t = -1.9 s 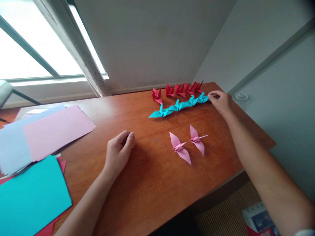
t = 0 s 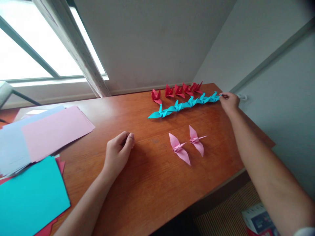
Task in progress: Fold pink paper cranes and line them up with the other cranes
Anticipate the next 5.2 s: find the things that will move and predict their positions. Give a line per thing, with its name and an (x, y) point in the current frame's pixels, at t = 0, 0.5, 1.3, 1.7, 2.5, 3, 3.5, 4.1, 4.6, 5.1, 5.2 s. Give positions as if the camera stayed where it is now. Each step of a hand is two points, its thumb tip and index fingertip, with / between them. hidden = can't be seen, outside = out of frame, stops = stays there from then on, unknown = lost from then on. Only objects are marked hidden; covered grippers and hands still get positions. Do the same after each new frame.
right hand: (220, 97)/(218, 96) (219, 96)/(217, 96) (218, 96)/(218, 93) (212, 81)/(210, 80) (172, 90)/(173, 90) (173, 90)/(170, 89) (175, 90)/(172, 91) (175, 90)/(172, 91) (175, 90)/(172, 91) (197, 74)/(194, 74) (204, 75)/(202, 74)

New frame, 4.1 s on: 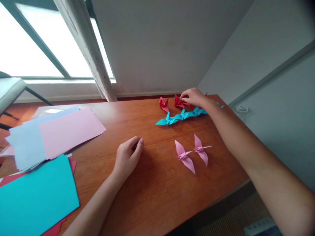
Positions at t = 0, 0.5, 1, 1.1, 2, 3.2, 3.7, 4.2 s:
red paper crane: (179, 102) (178, 101) (178, 102) (178, 102) (178, 102) (213, 84) (211, 97) (211, 96)
right hand: (183, 99)/(180, 100) (182, 99)/(179, 99) (204, 86)/(201, 85) (210, 87)/(208, 86) (205, 95)/(204, 94) (220, 83)/(219, 81) (217, 95)/(215, 97) (212, 89)/(209, 87)

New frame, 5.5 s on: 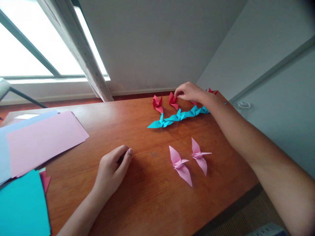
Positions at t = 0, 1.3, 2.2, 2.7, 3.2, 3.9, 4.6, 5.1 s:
right hand: (179, 96)/(174, 98) (196, 91)/(190, 89) (187, 95)/(183, 95) (200, 89)/(195, 87) unknown

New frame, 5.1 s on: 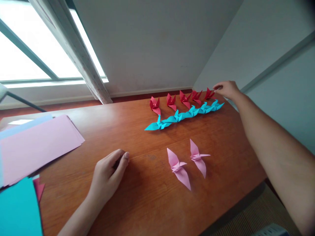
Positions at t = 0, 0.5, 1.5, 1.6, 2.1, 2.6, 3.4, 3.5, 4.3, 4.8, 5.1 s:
right hand: (215, 91)/(212, 90) (215, 91)/(211, 90) (212, 90)/(210, 88) (213, 90)/(210, 89) (213, 90)/(210, 90) (211, 91)/(209, 89) (215, 82)/(213, 80) (213, 87)/(210, 87) (192, 170)/(187, 170) (188, 170)/(184, 173) (187, 169)/(183, 173)

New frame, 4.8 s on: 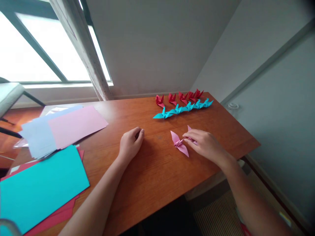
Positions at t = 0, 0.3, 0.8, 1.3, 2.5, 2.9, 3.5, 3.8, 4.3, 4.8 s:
pink paper crane: (178, 144) (178, 143) (178, 144) (177, 147) (175, 144) (174, 145) (175, 143) (172, 131) stops
right hand: (186, 139)/(183, 142) (185, 138)/(183, 142) (184, 139)/(181, 142) (185, 146)/(178, 145) (178, 142)/(177, 140) (176, 146)/(173, 147) (175, 141)/(174, 145) (173, 127)/(172, 131) (173, 126)/(173, 128) (185, 122)/(183, 122)

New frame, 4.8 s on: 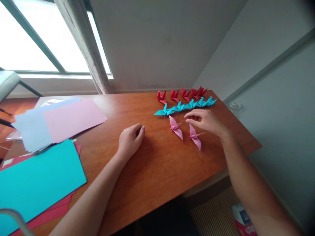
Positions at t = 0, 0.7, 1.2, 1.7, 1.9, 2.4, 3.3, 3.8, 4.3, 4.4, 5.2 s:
pink paper crane: (195, 136) (194, 137) (194, 136) (195, 130) (193, 128) (192, 127) (188, 121) (188, 122) (188, 122) (188, 122) (186, 124)
right hand: (187, 120)/(185, 120) (200, 133)/(198, 134) (200, 132)/(199, 132) (201, 128)/(196, 128) (199, 127)/(195, 126) (197, 127)/(193, 127) (189, 118)/(186, 119) (189, 119)/(186, 119) (190, 118)/(188, 118) (191, 118)/(188, 118) (145, 139)/(146, 146)

